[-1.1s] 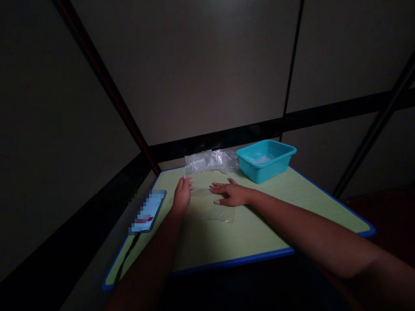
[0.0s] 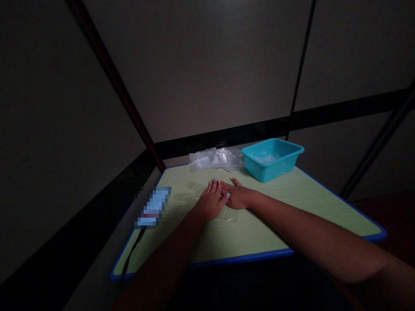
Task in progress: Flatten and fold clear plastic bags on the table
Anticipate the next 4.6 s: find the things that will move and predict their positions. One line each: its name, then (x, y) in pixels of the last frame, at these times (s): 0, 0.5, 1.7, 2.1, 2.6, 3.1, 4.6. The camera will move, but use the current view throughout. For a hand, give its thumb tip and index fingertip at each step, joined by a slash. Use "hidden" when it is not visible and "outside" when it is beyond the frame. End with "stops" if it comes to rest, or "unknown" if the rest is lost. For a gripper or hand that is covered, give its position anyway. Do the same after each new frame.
left hand: (227, 194)/(221, 182) (225, 195)/(218, 182) (207, 186)/(205, 189) (202, 184)/(202, 189) (188, 178)/(188, 186) (192, 180)/(194, 181) (204, 190)/(198, 179)
right hand: (222, 200)/(211, 188) (220, 199)/(212, 188) (233, 190)/(234, 187) (230, 191)/(234, 186) (227, 197)/(232, 192) (228, 197)/(232, 190) (232, 190)/(236, 185)

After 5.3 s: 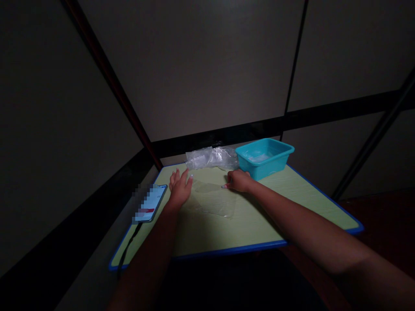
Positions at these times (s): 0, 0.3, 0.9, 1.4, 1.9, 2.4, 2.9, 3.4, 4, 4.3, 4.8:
left hand: (190, 176)/(188, 170) (156, 173)/(181, 167) (154, 174)/(167, 184) (154, 172)/(168, 183) (155, 171)/(167, 182) (194, 179)/(188, 189) (169, 169)/(179, 174) (158, 172)/(174, 172) (194, 176)/(191, 178) (204, 191)/(203, 180) (211, 196)/(207, 179)

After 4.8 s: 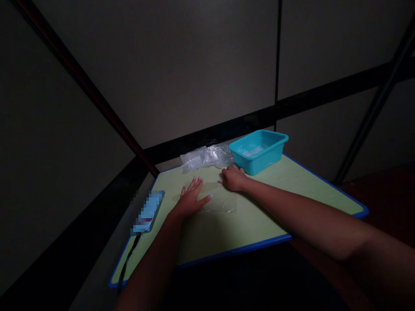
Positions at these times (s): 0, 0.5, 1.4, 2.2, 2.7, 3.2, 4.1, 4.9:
right hand: (220, 180)/(223, 177) (220, 183)/(222, 178) (221, 182)/(220, 178) (212, 214)/(202, 207) (212, 233)/(197, 220) (213, 231)/(196, 216) (216, 231)/(201, 221) (213, 224)/(201, 219)

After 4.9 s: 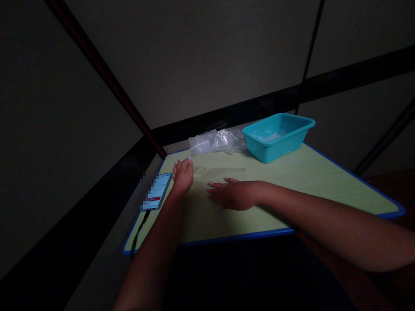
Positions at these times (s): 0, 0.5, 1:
left hand: (190, 161)/(189, 159) (175, 157)/(184, 158) (195, 163)/(197, 163)

